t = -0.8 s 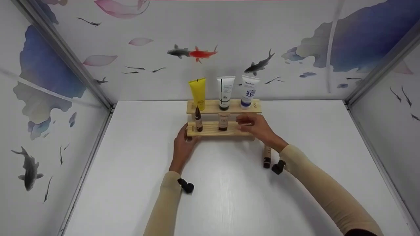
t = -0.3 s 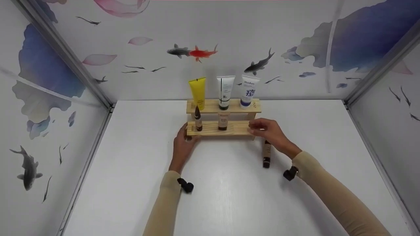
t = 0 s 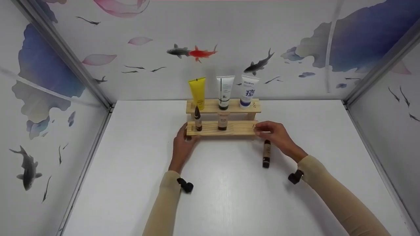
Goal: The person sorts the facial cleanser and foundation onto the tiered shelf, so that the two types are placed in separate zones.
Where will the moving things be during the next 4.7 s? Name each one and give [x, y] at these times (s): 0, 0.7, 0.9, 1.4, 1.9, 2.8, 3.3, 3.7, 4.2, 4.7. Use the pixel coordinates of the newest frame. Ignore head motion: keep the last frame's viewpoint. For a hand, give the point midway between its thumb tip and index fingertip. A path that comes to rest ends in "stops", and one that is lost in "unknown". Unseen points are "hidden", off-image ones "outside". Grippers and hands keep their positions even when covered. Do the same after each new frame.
beige foundation tube with black cap: [267, 151] [267, 151] [267, 151] [267, 151] [266, 151] [266, 151] [269, 150] [272, 147] [274, 145] [276, 143]
right hand: [258, 130] [270, 135] [272, 138] [272, 143] [269, 146] [268, 146] [270, 143] [274, 141] [277, 139] [280, 136]

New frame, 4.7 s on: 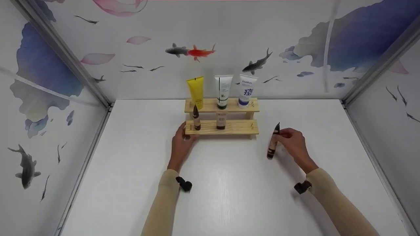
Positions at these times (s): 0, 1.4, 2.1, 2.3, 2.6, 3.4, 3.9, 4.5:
beige foundation tube with black cap: [274, 142] [272, 128] [265, 123] [263, 121] [258, 120] [246, 118] stops
right hand: [278, 135] [276, 125] [270, 120] [267, 119] [262, 118] [249, 116] stops

